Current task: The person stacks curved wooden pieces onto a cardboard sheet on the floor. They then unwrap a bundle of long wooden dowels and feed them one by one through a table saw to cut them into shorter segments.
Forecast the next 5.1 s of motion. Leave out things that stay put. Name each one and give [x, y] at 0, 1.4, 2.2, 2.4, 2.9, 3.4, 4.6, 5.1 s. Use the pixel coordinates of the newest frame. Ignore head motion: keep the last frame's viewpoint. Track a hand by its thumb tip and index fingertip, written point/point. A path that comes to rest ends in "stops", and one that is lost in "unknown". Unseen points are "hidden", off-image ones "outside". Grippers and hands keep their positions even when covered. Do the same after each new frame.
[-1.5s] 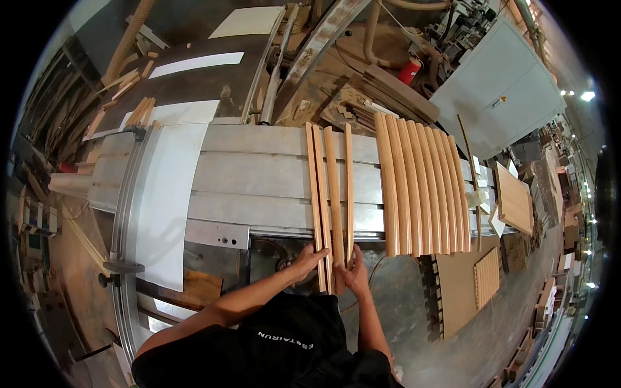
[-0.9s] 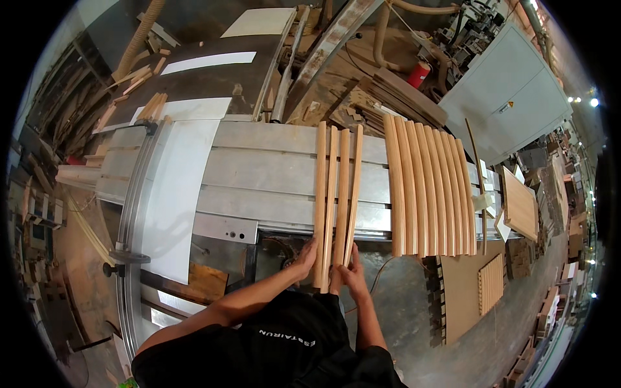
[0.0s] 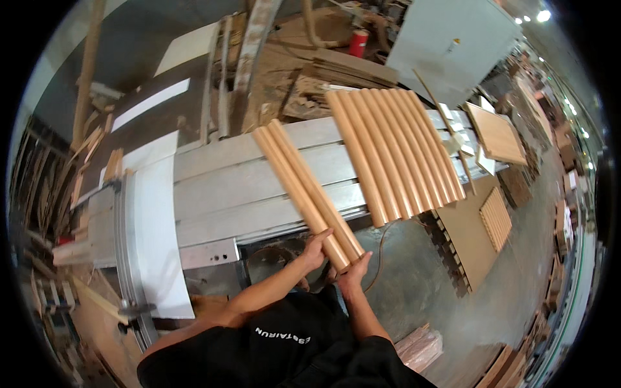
bundle of rounded wooden pieces: [310, 194] [335, 174] [343, 164] [341, 164] [338, 171] [339, 177] [425, 245] [479, 280]
left hand: [329, 228]/[332, 228] [324, 150]/[313, 147] [329, 94]/[334, 98] [326, 97]/[329, 101] [316, 99]/[314, 108] [321, 101]/[318, 112] [414, 136]/[398, 143] [495, 205]/[481, 208]
right hand: [371, 253]/[355, 247] [386, 250]/[378, 242] [391, 239]/[390, 238] [392, 244]/[390, 241] [394, 250]/[394, 251] [390, 252]/[377, 248] [455, 314]/[444, 306] [477, 345]/[469, 338]

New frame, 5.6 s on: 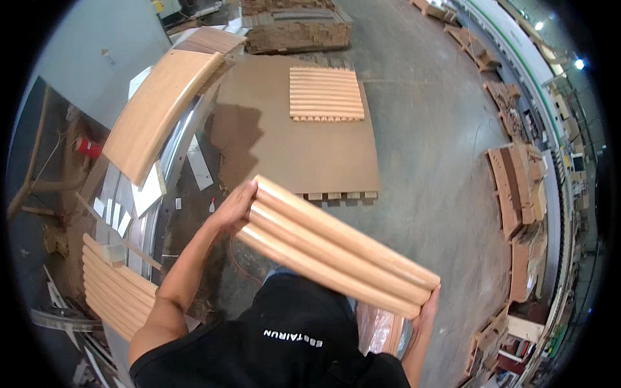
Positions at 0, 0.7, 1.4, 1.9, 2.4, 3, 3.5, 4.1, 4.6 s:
bundle of rounded wooden pieces: [333, 254] [445, 154] [435, 81] [394, 68] [357, 89] [345, 96] stops
left hand: [254, 182]/[262, 194] [389, 99]/[382, 112] [388, 81]/[386, 90] [372, 99]/[372, 108] [349, 124]/[349, 128] [339, 126]/[339, 129] [345, 121]/[338, 129] [347, 121]/[340, 127] [358, 134]/[353, 144]
right hand: [440, 288]/[424, 281] [499, 177]/[487, 180] [464, 65]/[457, 71] [398, 37]/[395, 44] [348, 55]/[347, 62] [335, 64]/[336, 69] [335, 61]/[332, 64] [336, 60]/[333, 65] [341, 52]/[337, 54]

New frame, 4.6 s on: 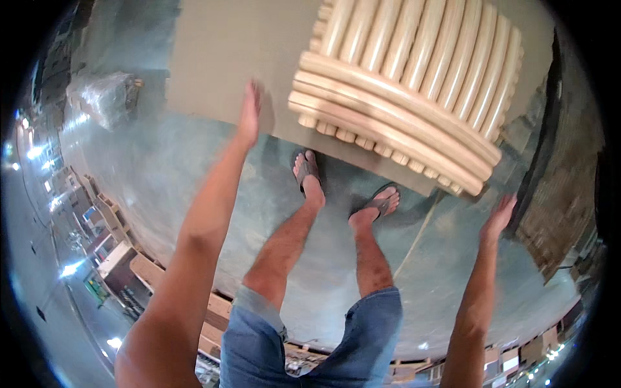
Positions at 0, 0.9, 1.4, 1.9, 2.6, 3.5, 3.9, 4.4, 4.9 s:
left hand: [247, 87]/[252, 79] [132, 260]/[148, 254] [101, 211]/[113, 211] [86, 128]/[95, 133] unknown
right hand: [516, 200]/[514, 193] [262, 301]/[289, 294] [125, 163]/[142, 175] [73, 34]/[89, 31] unknown

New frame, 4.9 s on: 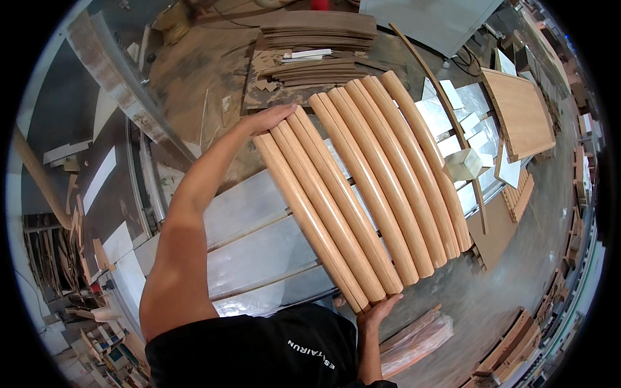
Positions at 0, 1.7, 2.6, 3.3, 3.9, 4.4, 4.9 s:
bundle of rounded wooden pieces: [331, 210] [491, 330] [548, 289] [567, 249] [553, 207] [522, 189] [519, 188]
left hand: [297, 104]/[298, 113] [518, 264]/[505, 260] [560, 247]/[553, 248] [557, 233]/[551, 234] [536, 220]/[529, 220] [507, 203]/[502, 201] [503, 201]/[498, 201]
right hand: [403, 295]/[389, 281] [483, 360]/[477, 351] [540, 319]/[535, 315] [575, 243]/[570, 243] [561, 180]/[556, 182] [527, 158]/[523, 159] [523, 159]/[520, 160]

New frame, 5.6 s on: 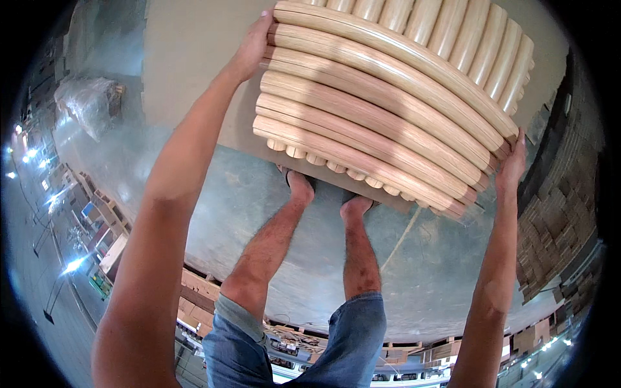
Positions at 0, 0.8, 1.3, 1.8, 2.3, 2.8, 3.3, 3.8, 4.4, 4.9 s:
bundle of rounded wooden pieces: [398, 78] [404, 81] [383, 80] [383, 80] [396, 77] [404, 82] [404, 82] [404, 82] [406, 81] [401, 77]
left hand: [267, 11]/[283, 15] [249, 26]/[271, 22] [250, 65]/[276, 62] [252, 9]/[270, 7] outside/[280, 1] [211, 235]/[221, 233] [207, 235]/[212, 237] [264, 12]/[253, 7] [281, 18]/[281, 11] [288, 20]/[283, 17]
right hand: [522, 138]/[517, 125] [525, 157]/[511, 140] [507, 175]/[486, 161] [533, 153]/[520, 140] [532, 145]/[516, 131] [436, 294]/[434, 282] [357, 335]/[356, 332] [512, 138]/[515, 133] [506, 137]/[507, 131] [511, 142]/[511, 142]

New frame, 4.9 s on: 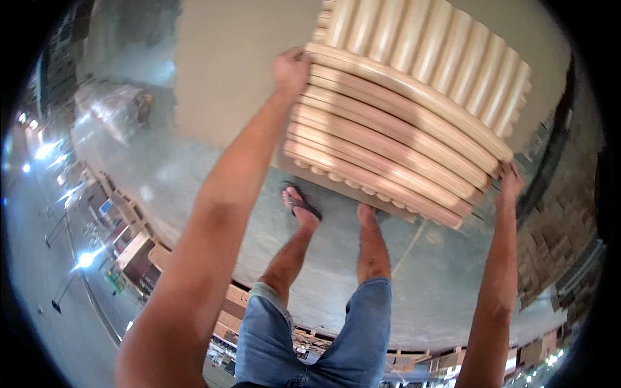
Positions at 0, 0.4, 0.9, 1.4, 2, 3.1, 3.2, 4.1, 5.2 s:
left hand: [308, 55]/[303, 51] [307, 55]/[300, 54] [300, 57]/[293, 58] [250, 236]/[253, 242] [164, 270]/[172, 270] [82, 141]/[87, 144] [67, 118]/[72, 121] unknown
right hand: [506, 157]/[508, 156] [505, 155]/[507, 152] [507, 156]/[508, 155] [408, 304]/[408, 310] [267, 308]/[273, 306] [57, 96]/[68, 95] [56, 80]/[66, 80] unknown

